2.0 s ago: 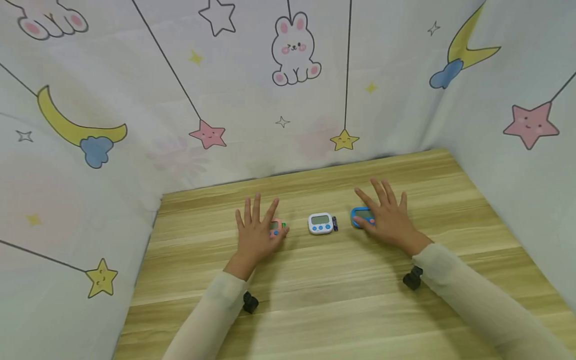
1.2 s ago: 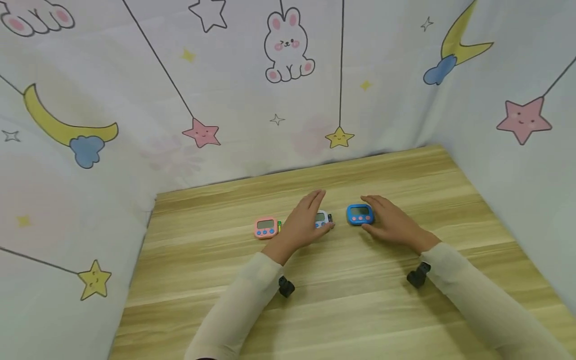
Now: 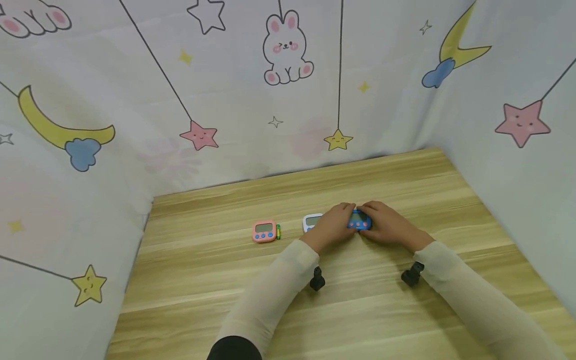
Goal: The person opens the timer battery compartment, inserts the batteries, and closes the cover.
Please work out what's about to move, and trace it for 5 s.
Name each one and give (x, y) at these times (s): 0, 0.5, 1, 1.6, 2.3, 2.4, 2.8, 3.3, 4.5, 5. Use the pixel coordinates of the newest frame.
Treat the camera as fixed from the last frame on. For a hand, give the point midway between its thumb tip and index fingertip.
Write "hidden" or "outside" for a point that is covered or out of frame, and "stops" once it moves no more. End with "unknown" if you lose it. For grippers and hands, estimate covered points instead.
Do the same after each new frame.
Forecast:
blue digital timer: (359, 220) (359, 221) (356, 220) (342, 220) (332, 219) (331, 219) (330, 220) (331, 212) stops
left hand: (350, 216) (348, 218) (346, 217) (331, 219) (320, 219) (319, 220) (319, 221) (319, 214) stops
right hand: (352, 219) (355, 220) (353, 219) (342, 220) (335, 218) (335, 218) (336, 220) (336, 211) (337, 216) (335, 221)

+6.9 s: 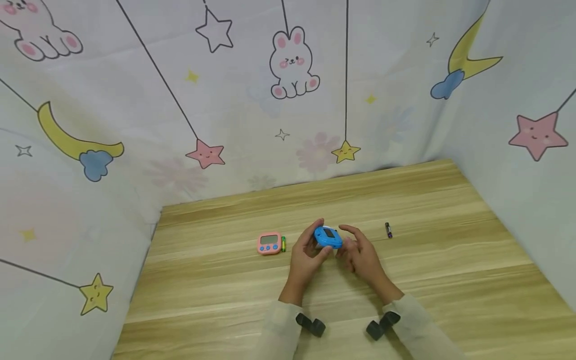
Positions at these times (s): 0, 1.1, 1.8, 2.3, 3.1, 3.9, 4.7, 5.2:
blue digital timer: (328, 238) (331, 239) (328, 241) (327, 245) (330, 250) stops
right hand: (337, 231) (333, 231) (328, 234) (327, 237) stops

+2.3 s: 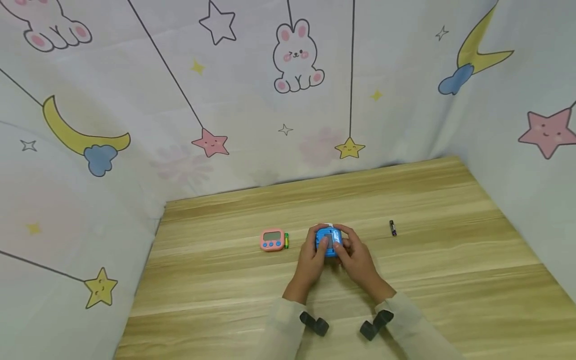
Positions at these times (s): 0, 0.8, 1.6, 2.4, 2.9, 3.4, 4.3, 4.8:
blue digital timer: (328, 241) (332, 247) (331, 247) (334, 250) (333, 250) (333, 250) (337, 253) (338, 254)
blue battery cover: (339, 239) (342, 243) (341, 243) (345, 246) (343, 246) (343, 245) (346, 252) (347, 252)
left hand: (322, 230) (324, 233) (324, 233) (327, 236) (327, 236) (327, 236) (332, 241) (333, 241)
right hand: (329, 233) (330, 235) (330, 234) (331, 237) (331, 236) (332, 237) (334, 247) (336, 251)

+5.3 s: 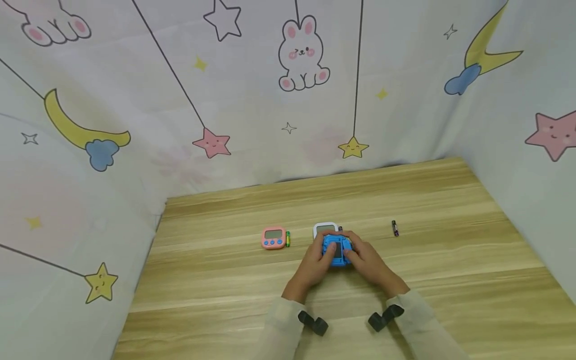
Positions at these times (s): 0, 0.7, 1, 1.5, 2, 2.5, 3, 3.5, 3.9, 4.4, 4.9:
blue battery cover: (348, 248) (346, 246) (346, 246) (347, 245) (346, 245) (348, 243) (352, 234) (359, 228) (359, 231) stops
left hand: (330, 237) (325, 232) stops
right hand: (334, 241) (341, 240) (340, 241) (341, 238) (341, 239) (342, 237) (349, 229) (355, 224) (354, 227) (358, 226) (359, 225)

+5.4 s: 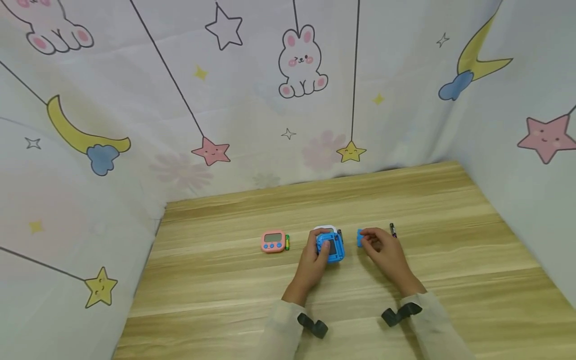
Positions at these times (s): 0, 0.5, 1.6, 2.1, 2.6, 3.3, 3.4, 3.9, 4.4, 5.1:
right hand: (354, 236) (372, 234) (389, 226) (389, 228) (388, 227) (386, 227) (386, 227) stops

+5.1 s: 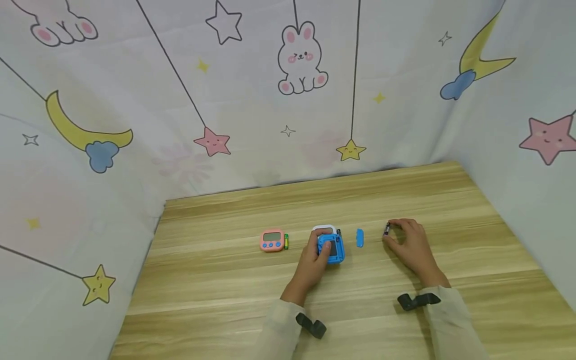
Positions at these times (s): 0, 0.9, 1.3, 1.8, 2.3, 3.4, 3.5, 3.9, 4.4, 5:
black battery: (387, 229) (361, 236) (346, 246) (343, 251) (341, 251) (343, 251) (343, 251) (343, 250) (344, 249) (344, 244)
right hand: (380, 228) (354, 235) (340, 246) (337, 251) (336, 251) (337, 250) (336, 250) (338, 250) (338, 248) (339, 244)

